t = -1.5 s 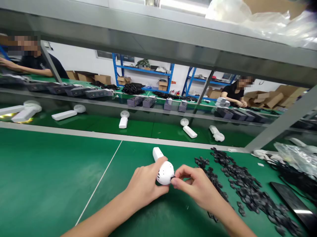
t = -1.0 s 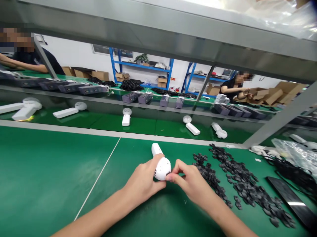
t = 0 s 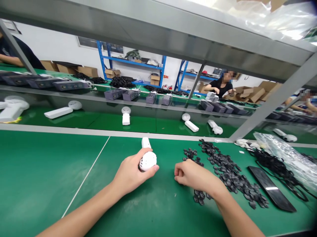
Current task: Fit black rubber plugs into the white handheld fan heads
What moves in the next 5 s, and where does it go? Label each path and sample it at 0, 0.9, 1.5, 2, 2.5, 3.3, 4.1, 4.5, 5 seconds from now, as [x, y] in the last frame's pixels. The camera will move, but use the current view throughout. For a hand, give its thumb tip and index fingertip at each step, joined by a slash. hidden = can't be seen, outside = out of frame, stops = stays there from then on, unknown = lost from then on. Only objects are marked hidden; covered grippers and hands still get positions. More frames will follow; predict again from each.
white handheld fan: [147, 155] [149, 157] [150, 155] [153, 154] [147, 150] [151, 154] [154, 156] [154, 155] [158, 159]
black rubber plug: hidden [167, 171] [159, 171] hidden hidden hidden hidden hidden hidden
black rubber plug: hidden hidden hidden hidden hidden [163, 162] [157, 170] hidden hidden
left hand: [156, 166]/[152, 154] [160, 176]/[157, 160] [156, 179]/[162, 164] [161, 177]/[162, 167] [154, 164]/[155, 159] [156, 176]/[157, 155] [155, 179]/[158, 155] [155, 174]/[158, 156] [154, 176]/[158, 158]
right hand: [180, 178]/[180, 181] [170, 171]/[169, 177] [159, 174]/[161, 178] [158, 172]/[161, 177] [185, 150]/[186, 151] [163, 164]/[161, 164] [157, 171]/[158, 174] [156, 168]/[162, 174] [154, 171]/[160, 177]

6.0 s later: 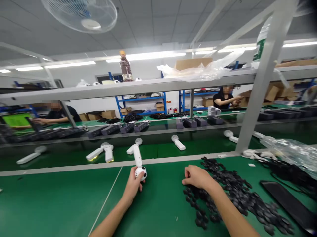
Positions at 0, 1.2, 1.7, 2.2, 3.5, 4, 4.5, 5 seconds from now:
white handheld fan: [139, 163] [152, 142] stops
white handheld fan with light: [97, 153] [97, 153] [107, 142] [96, 143] [150, 183] [152, 186] [152, 188] [161, 199]
black rubber plug: hidden hidden hidden hidden [159, 184] [161, 186] [162, 194] [163, 203]
left hand: [143, 170]/[141, 168] [119, 146]/[116, 143] [112, 147]/[110, 146] [121, 157]/[120, 152] [153, 178]/[161, 190] [153, 178]/[161, 203] [153, 181]/[162, 207] [158, 186]/[165, 220]
right hand: [185, 183]/[188, 180] [182, 168]/[183, 173] [180, 173]/[181, 178] unknown

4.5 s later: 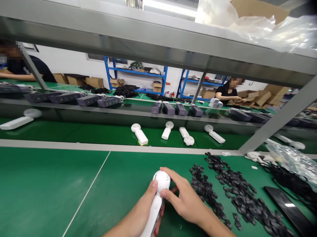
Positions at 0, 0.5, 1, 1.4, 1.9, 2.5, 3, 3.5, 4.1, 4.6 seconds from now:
white handheld fan with light: [158, 196] [170, 215] [161, 199] [160, 198] [153, 190] [157, 194] [148, 198] [144, 177] [154, 175] [157, 178]
black rubber plug: [169, 202] [175, 220] [165, 201] [165, 200] hidden hidden hidden hidden hidden hidden
left hand: [154, 180]/[164, 214] [167, 195]/outside [168, 203]/[167, 194] [167, 201]/[163, 184] [160, 194]/[156, 170] [157, 205]/[161, 178] [163, 186]/[158, 191] [154, 184]/[148, 158] [158, 193]/[159, 169] [158, 196]/[163, 172]
right hand: [163, 192]/[161, 171] [178, 179]/[160, 201] [191, 166]/[188, 168] [190, 168]/[191, 170] [170, 191]/[169, 194] [166, 194]/[170, 199] [177, 177]/[172, 185] [189, 174]/[189, 174] [167, 196]/[166, 199] [164, 192]/[169, 200]

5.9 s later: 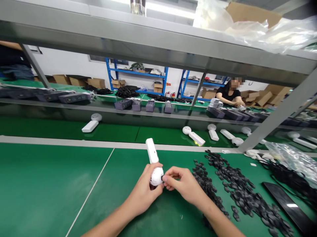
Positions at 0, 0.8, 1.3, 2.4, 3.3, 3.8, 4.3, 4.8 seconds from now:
white handheld fan with light: [155, 163] [161, 167] [159, 164] [164, 172] [157, 164] [168, 134] [171, 129] [180, 131]
white handheld fan: [92, 124] [92, 124] [92, 124] [92, 124] [92, 124] [92, 124] [92, 124] [158, 121]
left hand: [163, 182]/[163, 168] [166, 188]/[169, 180] [162, 179]/[162, 168] [164, 189]/[166, 176] [164, 178]/[161, 169] [163, 145]/[159, 141] [164, 127]/[161, 124] [150, 123]/[146, 120]
right hand: [164, 178]/[164, 181] [164, 183]/[167, 183] [196, 159]/[198, 161] [164, 184]/[171, 190] [166, 173]/[166, 187] [195, 168]/[197, 170] [196, 160]/[195, 165] [189, 157]/[187, 162]

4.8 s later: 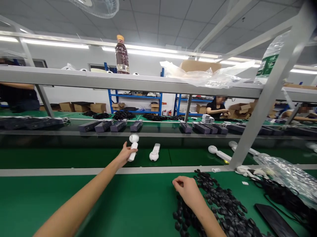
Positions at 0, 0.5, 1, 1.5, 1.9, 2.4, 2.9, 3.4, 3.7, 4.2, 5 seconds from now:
white handheld fan: [133, 148] [130, 217] [130, 218] [128, 218] [130, 218] [130, 217] [129, 211] [130, 210] [127, 209] [123, 218] [111, 195]
black rubber plug: hidden [148, 203] [146, 209] [146, 208] [147, 210] [147, 212] hidden hidden hidden hidden hidden
black rubber plug: hidden hidden hidden hidden hidden hidden [153, 204] [150, 213] hidden hidden hidden
left hand: [138, 147]/[135, 143] [138, 198]/[144, 195] [140, 202]/[142, 200] [140, 200]/[146, 204] [141, 202]/[147, 209] [141, 202]/[146, 196] [140, 211]/[143, 192] [141, 220]/[143, 194] [141, 224]/[144, 195] [144, 226]/[141, 211] [125, 195]/[126, 180]
right hand: [174, 180]/[173, 186] [146, 203]/[149, 210] [146, 208]/[150, 218] [147, 208]/[149, 197] [143, 212]/[145, 190] [180, 197]/[180, 200] [152, 203]/[156, 207] [145, 217]/[152, 211] [143, 220]/[141, 195] [145, 212]/[137, 199] [187, 190]/[186, 194]

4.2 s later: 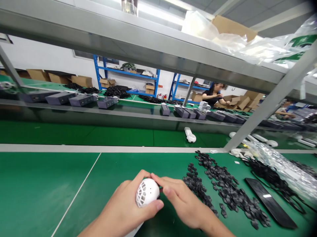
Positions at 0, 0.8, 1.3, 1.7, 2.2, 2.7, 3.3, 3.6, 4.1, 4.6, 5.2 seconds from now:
white handheld fan: [146, 196] [135, 174] [135, 171] [145, 177] [147, 179] [147, 181] [146, 182] [146, 182] [147, 172] [147, 174] [144, 170]
left hand: [160, 200]/[154, 187] [138, 172]/[135, 157] [142, 171]/[140, 159] [153, 193]/[152, 168] [152, 195]/[155, 173] [153, 199]/[155, 182] [152, 202]/[154, 180] [152, 201]/[154, 179] [154, 194]/[155, 176] [154, 194]/[157, 178] [150, 181]/[150, 177]
right hand: [162, 189]/[151, 176] [190, 167]/[189, 171] [168, 178]/[169, 182] [157, 188]/[161, 191] [154, 193]/[155, 174] [189, 159]/[184, 159] [189, 166]/[189, 166] [186, 165]/[183, 165] [154, 190]/[158, 193] [154, 188]/[160, 192] [190, 158]/[191, 162]

